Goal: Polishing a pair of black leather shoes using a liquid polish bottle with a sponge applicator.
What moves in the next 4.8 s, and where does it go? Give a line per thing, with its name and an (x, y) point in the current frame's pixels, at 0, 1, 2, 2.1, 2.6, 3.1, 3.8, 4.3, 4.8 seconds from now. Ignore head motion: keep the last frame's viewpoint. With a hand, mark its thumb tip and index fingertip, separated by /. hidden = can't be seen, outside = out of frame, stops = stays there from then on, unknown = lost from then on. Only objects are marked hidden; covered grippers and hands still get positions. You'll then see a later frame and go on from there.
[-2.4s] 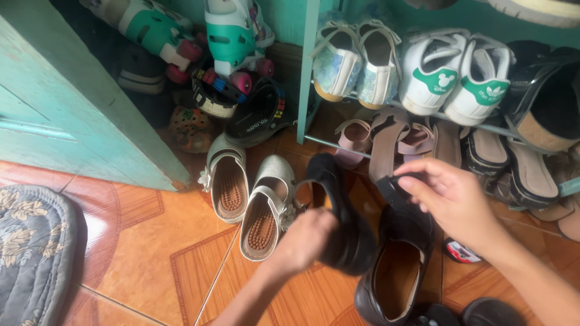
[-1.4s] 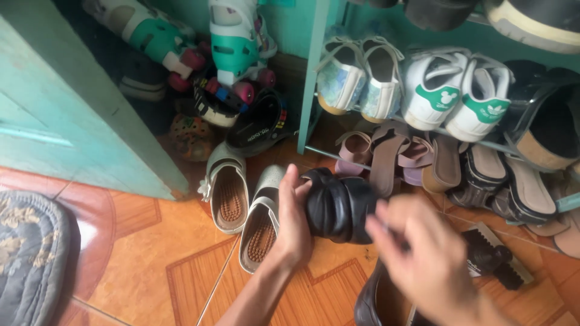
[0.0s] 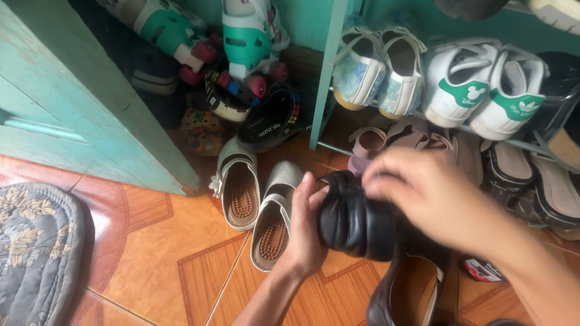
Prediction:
black leather loafer: (355, 217) (345, 242) (364, 213) (365, 200) (392, 177) (384, 161) (382, 159) (361, 156) (349, 158)
small black sponge applicator: (382, 179) (351, 255) (351, 257) (362, 234) (397, 211) (383, 204) (392, 182) (388, 169) (373, 188)
left hand: (301, 179)/(350, 187) (313, 223)/(359, 234) (313, 181)/(378, 205) (314, 174)/(378, 198) (301, 146)/(385, 160) (293, 144)/(369, 153) (290, 145)/(370, 148) (270, 142)/(347, 147) (261, 140)/(340, 139)
right hand: (370, 186)/(369, 181) (351, 262)/(349, 249) (341, 265)/(354, 250) (346, 254)/(357, 236) (385, 206)/(403, 191) (367, 194)/(388, 190) (376, 189)/(395, 184) (379, 187)/(394, 180) (363, 208)/(376, 203)

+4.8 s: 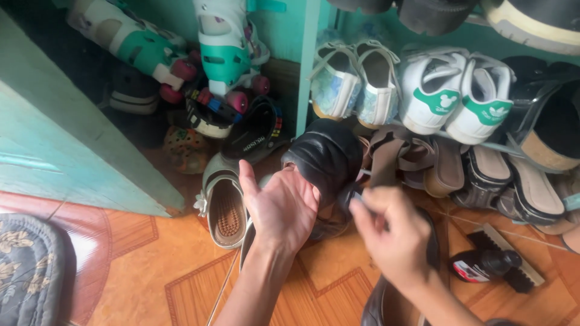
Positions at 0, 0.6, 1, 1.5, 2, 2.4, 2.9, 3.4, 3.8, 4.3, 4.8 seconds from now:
black leather loafer: (324, 172) (346, 250) (326, 252) (331, 258) stops
black leather loafer: (397, 292) (397, 292) (397, 292) (399, 258) (391, 270) (404, 257) (426, 243) (431, 260) (431, 260) (420, 279) (424, 277)
small black sponge applicator: (354, 198) (480, 195) (436, 246) (420, 266) (410, 252) (420, 255) (427, 233) (427, 230) (472, 236) stops
black liquid polish bottle with red label: (481, 265) (481, 265) (481, 265) (481, 265) (481, 265) (481, 265) (481, 265) (481, 269) (480, 271) (433, 255) (430, 251)
left hand: (239, 158)/(317, 153) (338, 229)/(343, 282) (385, 299)/(342, 256) (355, 275)/(379, 282) (334, 276)/(374, 267) (355, 257)/(393, 246) (372, 230)/(406, 231) (363, 223)/(400, 229) (369, 230)/(401, 242) (357, 238)/(396, 256) (351, 235)/(394, 273)
right hand: (345, 219)/(356, 214) (500, 196)/(507, 190) (440, 225)/(443, 220) (415, 263)/(419, 260) (403, 250)/(409, 245) (408, 255)/(411, 245) (414, 237)/(419, 225) (433, 238)/(443, 223) (470, 289)/(482, 269) (459, 260)/(426, 234) (445, 258)/(422, 238)

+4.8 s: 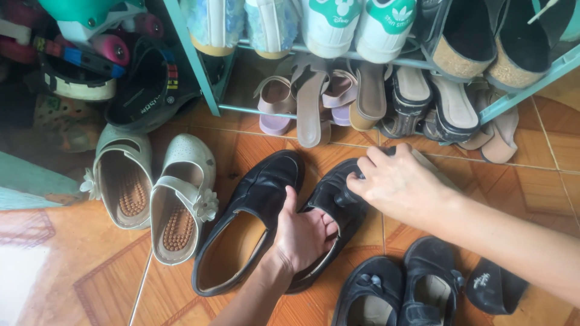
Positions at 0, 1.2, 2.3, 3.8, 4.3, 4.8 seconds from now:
black leather loafer: (330, 213) (332, 214) (330, 214) (340, 212) (349, 202) (339, 210)
black liquid polish bottle with red label: (361, 184) (369, 160) (377, 143) (442, 191) stops
left hand: (288, 184)/(332, 213) (287, 184)/(331, 206) (286, 185)/(331, 207) (299, 182)/(349, 200) (306, 170)/(366, 184) (291, 189)/(347, 189)
right hand: (377, 188)/(356, 173) (371, 175)/(357, 164) (376, 169)/(362, 154) (456, 176)/(443, 151) (386, 153)/(382, 153) (385, 162)/(382, 158)

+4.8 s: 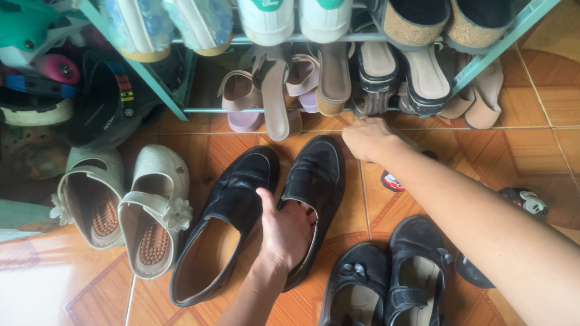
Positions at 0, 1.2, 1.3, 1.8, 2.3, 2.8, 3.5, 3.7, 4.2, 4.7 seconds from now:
black leather loafer: (310, 201) (312, 209) (305, 207) (308, 211) (305, 212) (307, 203) stops
small black sponge applicator: hidden (334, 162) (314, 183) (292, 189) (292, 203) (332, 147) (338, 187) (338, 185) (308, 155) (300, 160)
left hand: (257, 186)/(319, 178) (261, 189)/(319, 196) (258, 186)/(319, 193) (258, 191)/(322, 188) (258, 190)/(322, 193) (257, 189)/(313, 204) (255, 187)/(312, 199) (260, 191)/(320, 193) stops
right hand: (360, 143)/(357, 139) (325, 175)/(324, 165) (321, 181)/(321, 172) (296, 195)/(294, 184) (299, 211)/(299, 199) (327, 157)/(333, 150) (334, 181)/(344, 178) (329, 181)/(339, 179) (300, 167)/(304, 162) (307, 155)/(314, 150)

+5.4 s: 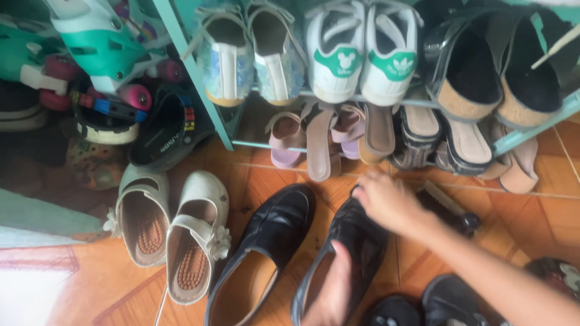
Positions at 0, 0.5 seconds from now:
black leather loafer: (346, 254) (346, 270)
small black sponge applicator: (357, 191) (348, 244)
left hand: (327, 237)/(374, 240) (416, 303)/(387, 244)
right hand: (359, 191)/(366, 185) (352, 231)/(357, 227)

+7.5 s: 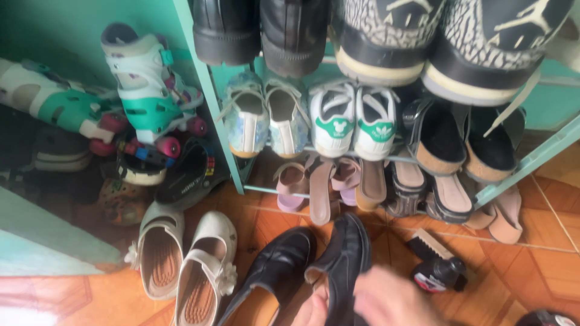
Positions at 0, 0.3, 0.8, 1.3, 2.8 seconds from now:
black leather loafer: hidden (343, 274) (351, 279) (365, 272) (336, 243)
small black sponge applicator: hidden hidden (387, 297) (406, 283) (377, 251)
right hand: (359, 310)/(360, 304) (360, 318)/(353, 308) (383, 322)/(389, 310) (390, 289)/(401, 280) (373, 246)/(380, 238)

